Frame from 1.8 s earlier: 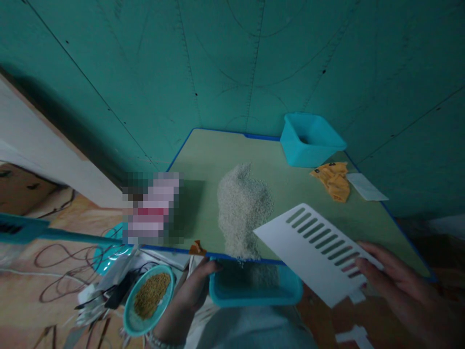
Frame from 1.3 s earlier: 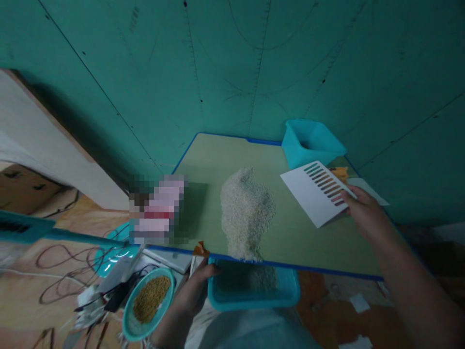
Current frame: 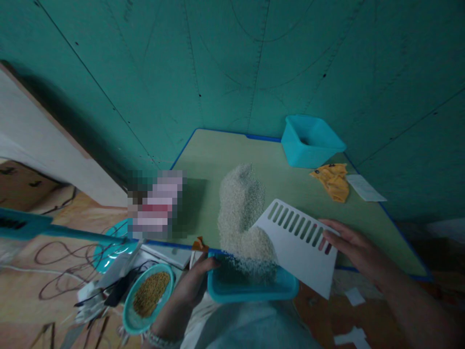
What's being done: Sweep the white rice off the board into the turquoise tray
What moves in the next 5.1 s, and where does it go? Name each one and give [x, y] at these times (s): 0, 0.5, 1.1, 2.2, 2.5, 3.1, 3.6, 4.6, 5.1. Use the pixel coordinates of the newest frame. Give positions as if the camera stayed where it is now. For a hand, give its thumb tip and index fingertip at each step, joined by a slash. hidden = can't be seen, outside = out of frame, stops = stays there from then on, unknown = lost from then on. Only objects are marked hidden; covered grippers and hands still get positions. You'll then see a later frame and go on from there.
white slotted plastic scraper: [298, 243] [304, 244] [291, 184] [292, 233] [294, 241] [301, 196] [270, 163] [282, 200] [294, 213]
left hand: [219, 263]/[224, 244] [219, 262]/[225, 245] [218, 263]/[222, 240] [219, 263]/[224, 245] [219, 263]/[224, 246] [216, 262]/[221, 241] stops
right hand: [321, 229]/[310, 225] [338, 241]/[325, 233] [308, 179]/[305, 177] [309, 220]/[301, 217] [317, 225]/[308, 222] [327, 191]/[321, 186] [287, 159]/[282, 159] [300, 190]/[297, 188] [316, 200]/[311, 202]

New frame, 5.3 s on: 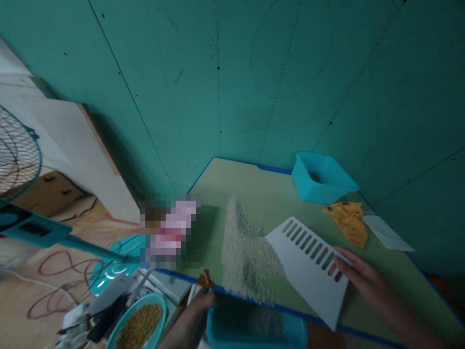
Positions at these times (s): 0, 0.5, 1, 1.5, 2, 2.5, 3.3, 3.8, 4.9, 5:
white slotted plastic scraper: [310, 268] [315, 303] [320, 246] [294, 234] [300, 273] [311, 287] [323, 271] [329, 255] [325, 284] [325, 287]
turquoise rectangular tray: [256, 326] [249, 325] [257, 325] [255, 325] [256, 326] [257, 326] [260, 337] [256, 324] [257, 327] [258, 328]
left hand: [218, 297]/[224, 275] [219, 298]/[224, 276] [221, 301]/[226, 275] [218, 300]/[223, 274] [220, 299]/[226, 276] [221, 301]/[227, 276] [222, 306]/[231, 288] [223, 306]/[229, 284] [229, 309]/[232, 298] [230, 311]/[234, 300]
right hand: [332, 254]/[325, 254] [346, 291]/[332, 287] [350, 244]/[342, 240] [312, 224]/[308, 225] [320, 255]/[311, 255] [344, 277]/[332, 271] [364, 268]/[353, 263] [362, 257]/[353, 248] unknown

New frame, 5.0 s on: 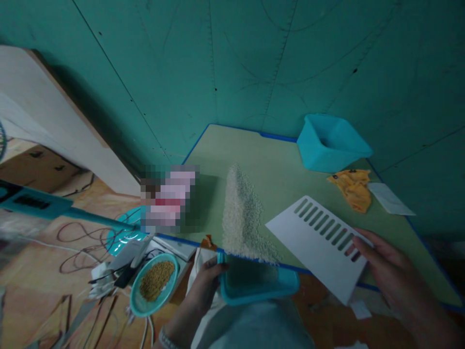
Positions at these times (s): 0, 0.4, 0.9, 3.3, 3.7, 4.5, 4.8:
white slotted plastic scraper: [320, 245] [317, 255] [310, 254] [233, 192] [241, 196] [241, 176] [223, 175]
turquoise rectangular tray: [256, 278] [255, 282] [248, 282] [242, 283] stops
pile of white rice: [243, 220] [242, 219] [241, 215] [245, 225] [251, 229] [257, 229] [257, 229]
left hand: [230, 267]/[234, 258] [226, 272]/[232, 262] [219, 271]/[226, 260] [207, 275]/[212, 262] [208, 274]/[215, 261] unknown
right hand: [351, 238]/[342, 232] [347, 245]/[341, 242] [346, 243]/[337, 238] [234, 168]/[233, 168] [242, 172]/[240, 171] [251, 154]/[247, 154] [232, 153]/[227, 153]

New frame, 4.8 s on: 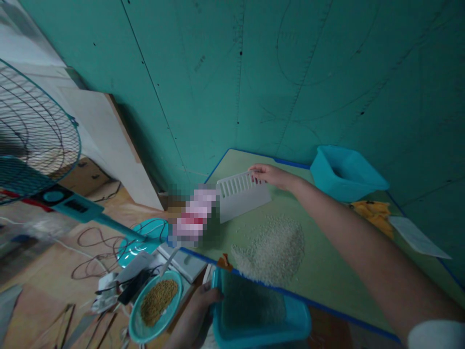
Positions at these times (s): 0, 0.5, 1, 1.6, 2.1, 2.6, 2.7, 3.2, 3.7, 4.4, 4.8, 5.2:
white slotted plastic scraper: [243, 195] [243, 220] [255, 235] [269, 212] [302, 193] [304, 215] [302, 217] [296, 229] [292, 238] [294, 235] [324, 232] [323, 247]
turquoise rectangular tray: [259, 309] [261, 312] [265, 314] [269, 314] [270, 313] [277, 316] [276, 317] [278, 316] stops
pile of white rice: [273, 252] [274, 249] [281, 257] [283, 256] [283, 256] [284, 254] [284, 255] [283, 262] [281, 269] [279, 271] [276, 267] [275, 266]
left hand: [227, 296]/[235, 279] [227, 297]/[234, 282] [230, 296]/[237, 282] [235, 296]/[241, 281] [236, 295]/[237, 289] [241, 295]/[249, 281] stops
right hand: [252, 176]/[248, 176] [246, 192]/[243, 193] [258, 205]/[257, 206] [285, 188]/[281, 188] [319, 183]/[316, 181] [323, 207]/[320, 205] [321, 210]/[318, 208] [317, 221]/[313, 218] [315, 228]/[311, 226] [319, 227]/[314, 223] [348, 226]/[345, 224] [349, 247]/[347, 246]

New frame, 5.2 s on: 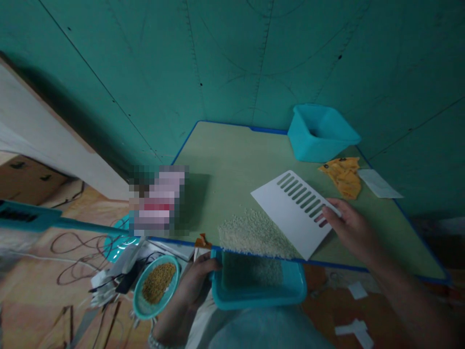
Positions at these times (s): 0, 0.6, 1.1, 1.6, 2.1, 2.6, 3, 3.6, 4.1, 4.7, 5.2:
white slotted plastic scraper: [298, 210] [292, 219] [285, 178] [255, 201] [253, 216] [252, 223] [255, 221] [278, 205] [266, 220] [265, 204] [246, 159]
pile of white rice: [254, 237] [248, 239] [248, 236] [250, 239] [252, 249] [261, 258] [264, 264] [264, 267] [266, 269] [260, 273] [255, 273]
right hand: [321, 206]/[319, 205] [323, 217]/[318, 212] [303, 167]/[300, 165] [271, 185]/[266, 181] [268, 195]/[262, 193] [270, 200]/[263, 197] [276, 199]/[268, 196] [300, 192]/[296, 188] [288, 204]/[281, 199] [292, 192]/[285, 188] [264, 154]/[260, 150]

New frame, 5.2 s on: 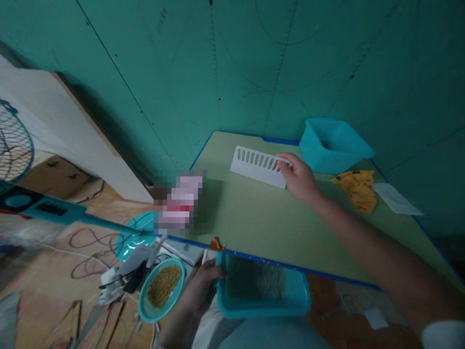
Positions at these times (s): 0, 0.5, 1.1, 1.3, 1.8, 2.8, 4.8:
white slotted plastic scraper: [261, 167] [247, 222] [293, 282] [309, 287] [308, 217] [306, 249] hidden
turquoise rectangular tray: [262, 285] [261, 283] [256, 285] [260, 284] [272, 286] [276, 287] [324, 236]
pile of white rice: [265, 281] [264, 280] [269, 279] [271, 279] [275, 279] [278, 284] [337, 233]
left hand: [228, 276]/[236, 260] [227, 274]/[236, 259] [228, 275]/[236, 261] [229, 272]/[237, 259] [238, 273]/[245, 262] [242, 272]/[246, 264] [283, 240]/[289, 232]
right hand: [279, 163]/[274, 159] [275, 226]/[254, 227] [328, 263]/[314, 276] [347, 268]/[329, 276] [339, 229]/[314, 218] [343, 262]/[311, 255] unknown

